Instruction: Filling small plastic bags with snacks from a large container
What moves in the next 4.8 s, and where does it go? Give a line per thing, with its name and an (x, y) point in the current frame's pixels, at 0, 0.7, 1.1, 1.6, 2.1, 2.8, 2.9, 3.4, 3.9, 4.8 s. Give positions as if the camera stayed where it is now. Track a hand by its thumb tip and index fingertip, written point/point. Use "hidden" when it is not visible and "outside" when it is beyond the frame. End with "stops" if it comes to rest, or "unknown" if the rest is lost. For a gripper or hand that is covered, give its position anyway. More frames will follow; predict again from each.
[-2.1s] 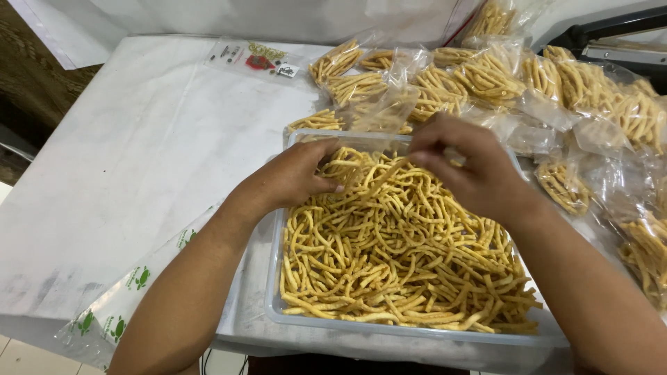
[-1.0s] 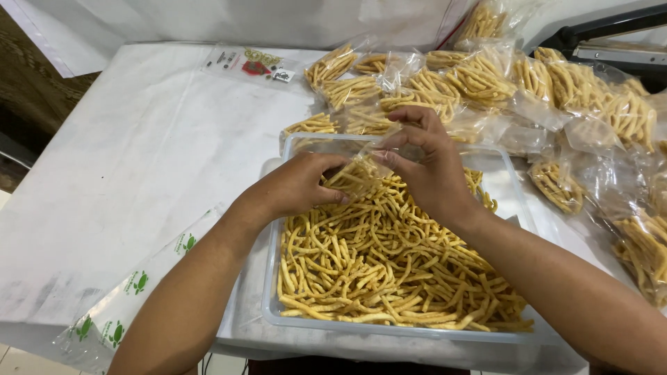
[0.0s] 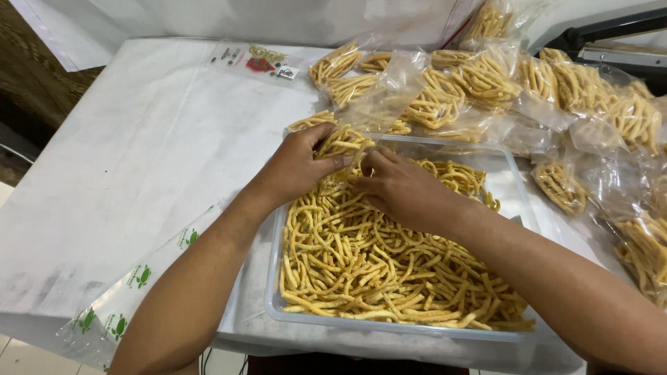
small clear plastic bag of snack sticks: (348, 141) (351, 142) (352, 148) (360, 155) (368, 163) (359, 161) (357, 160) (360, 169) (356, 170) (344, 129)
yellow snack stick: hidden (350, 193) (476, 69) (446, 105) (395, 143) (386, 143) (385, 144) hidden hidden hidden
left hand: (352, 156)/(349, 139) (350, 156)/(347, 140) (356, 165)/(357, 140) (355, 178)/(354, 145) (362, 179)/(368, 155) (360, 165)/(360, 157) (360, 170)/(355, 163) (360, 168)/(357, 164) (363, 175)/(368, 157) (348, 146)/(341, 116)
right hand: (366, 201)/(357, 188) (361, 201)/(363, 197) (481, 88)/(480, 87) (455, 111)/(460, 97) (408, 148)/(406, 139) (397, 161)/(389, 135) (399, 155)/(393, 136) (387, 167)/(379, 149) (381, 170)/(369, 161) (431, 122)/(429, 110)

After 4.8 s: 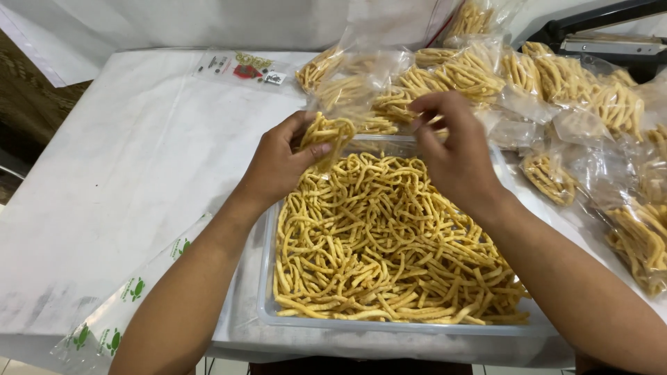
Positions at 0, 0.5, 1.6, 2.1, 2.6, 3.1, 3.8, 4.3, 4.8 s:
small clear plastic bag of snack sticks: (329, 133) (341, 145) (341, 149) (341, 148) (339, 142) (351, 153) (351, 159) stops
yellow snack stick: hidden hidden hidden hidden (367, 159) (423, 100) (405, 128) (413, 124) (424, 122)
left hand: (334, 150)/(326, 120) (342, 160)/(335, 136) (339, 159)/(335, 131) (338, 158)/(334, 130) (338, 154)/(334, 130) (342, 170)/(346, 140) stops
right hand: (414, 122)/(411, 110) (379, 186)/(373, 186) (390, 174)/(387, 167) (361, 195)/(355, 189) (371, 162)/(365, 154) (433, 105)/(446, 94) (422, 136)/(414, 107) (431, 134)/(429, 121) (438, 123)/(439, 116)

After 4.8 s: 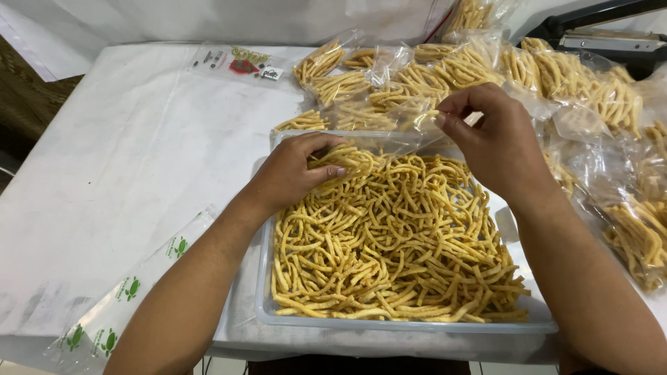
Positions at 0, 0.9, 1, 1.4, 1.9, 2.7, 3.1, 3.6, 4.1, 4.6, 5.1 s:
small clear plastic bag of snack sticks: (350, 156) (350, 163) (348, 164) (344, 151) (336, 144) (346, 150) (349, 159) stops
yellow snack stick: (425, 118) (353, 154) hidden hidden hidden hidden hidden hidden hidden hidden hidden
yellow snack stick: hidden hidden hidden hidden hidden (443, 103) (385, 135) (373, 141) (375, 122) (386, 113) (411, 112)
left hand: (345, 170)/(349, 141) (348, 177)/(353, 148) (349, 179)/(353, 151) (339, 167)/(339, 141) (334, 152)/(331, 132) (340, 160)/(340, 137) (342, 168)/(344, 143) (343, 167)/(348, 142) (339, 162)/(346, 142) stops
right hand: (440, 120)/(441, 112) (368, 159)/(368, 152) (359, 163)/(363, 159) (418, 105)/(419, 120) (353, 236)/(345, 221) (443, 100)/(449, 100) (394, 149)/(385, 141) (380, 156)/(371, 154) (388, 139)/(382, 123) (400, 126)/(395, 115) (427, 113)/(432, 93)

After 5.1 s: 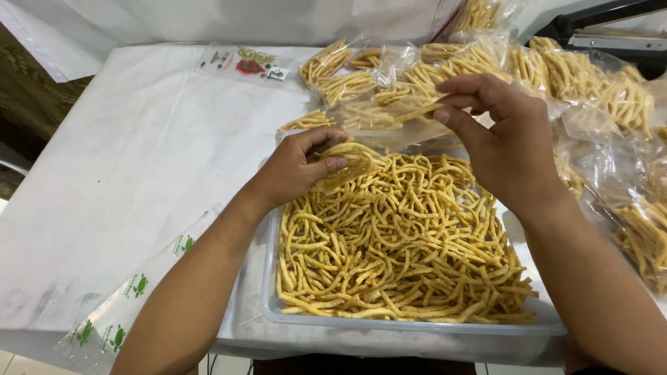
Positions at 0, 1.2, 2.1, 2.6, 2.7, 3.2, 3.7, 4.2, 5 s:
small clear plastic bag of snack sticks: (352, 157) (357, 160) (352, 164) (345, 160) (341, 156) (332, 148) (335, 150) (327, 144) (353, 155)
yellow snack stick: (419, 111) (379, 133) (353, 149) hidden hidden hidden hidden hidden hidden
left hand: (345, 161)/(350, 139) (351, 164)/(356, 135) (351, 173)/(360, 137) (353, 175)/(363, 160) (349, 167)/(358, 153) (342, 155)/(347, 139) (344, 158)/(354, 138) (340, 151)/(345, 129) (358, 177)/(372, 147)
right hand: (435, 113)/(440, 92) (401, 144)/(398, 132) (386, 162)/(379, 154) (363, 136)/(374, 76) (376, 136)/(401, 60) outside/(577, 374) outside (433, 274)/(438, 268) (430, 240)/(419, 242)

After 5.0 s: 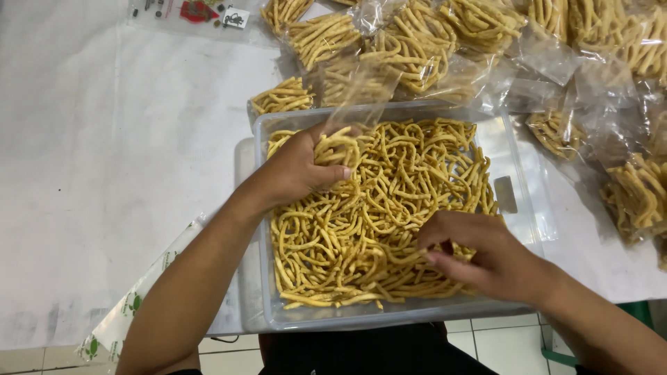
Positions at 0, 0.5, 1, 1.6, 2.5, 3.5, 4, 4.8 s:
small clear plastic bag of snack sticks: (340, 146) (372, 189) (369, 192) (363, 193) (362, 184) (360, 175) (367, 186) (370, 191)
yellow snack stick: (409, 256) (523, 136) (413, 174) (364, 188) hidden hidden hidden hidden
yellow snack stick: hidden hidden hidden hidden hidden hidden (414, 282) (430, 164)
left hand: (348, 173)/(361, 132) (375, 218)/(396, 186) (370, 226)/(389, 179) (370, 224)/(383, 170) (367, 211)/(374, 178) (364, 200)/(373, 174) (355, 219)/(370, 182) (361, 217)/(381, 184)
right hand: (427, 257)/(415, 255) (574, 133)/(574, 124) (443, 158)/(431, 154) (391, 176)/(372, 171) (404, 185)/(391, 173) (430, 274)/(429, 272) (437, 283)/(445, 281) (483, 159)/(465, 149)

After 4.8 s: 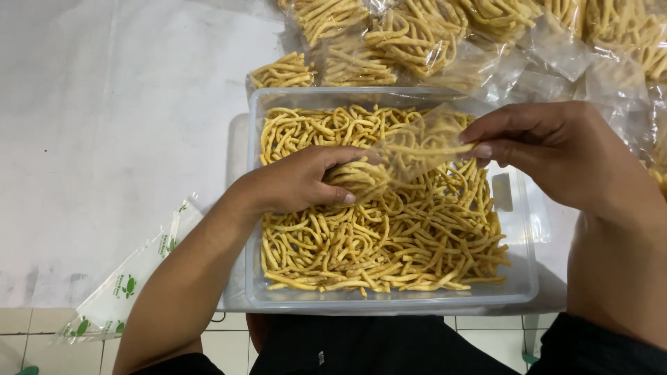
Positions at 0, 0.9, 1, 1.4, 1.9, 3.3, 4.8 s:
small clear plastic bag of snack sticks: (365, 175) (352, 181) (352, 178) (360, 162) (361, 165) (365, 177) (351, 175)
yellow snack stick: (429, 151) (360, 176) hidden hidden hidden hidden hidden
yellow snack stick: hidden hidden hidden hidden hidden (568, 140) (352, 177)
left hand: (354, 200)/(377, 168) (357, 203)/(380, 166) (361, 205)/(381, 158) (361, 184)/(361, 176) (360, 194)/(367, 174) (354, 198)/(358, 181) (351, 166)/(366, 162)
right hand: (484, 149)/(466, 137) (368, 172)/(343, 159) (394, 155)/(362, 155) (469, 172)/(475, 154) (403, 267)/(410, 273) (624, 132)/(609, 139) (373, 161)/(359, 150)

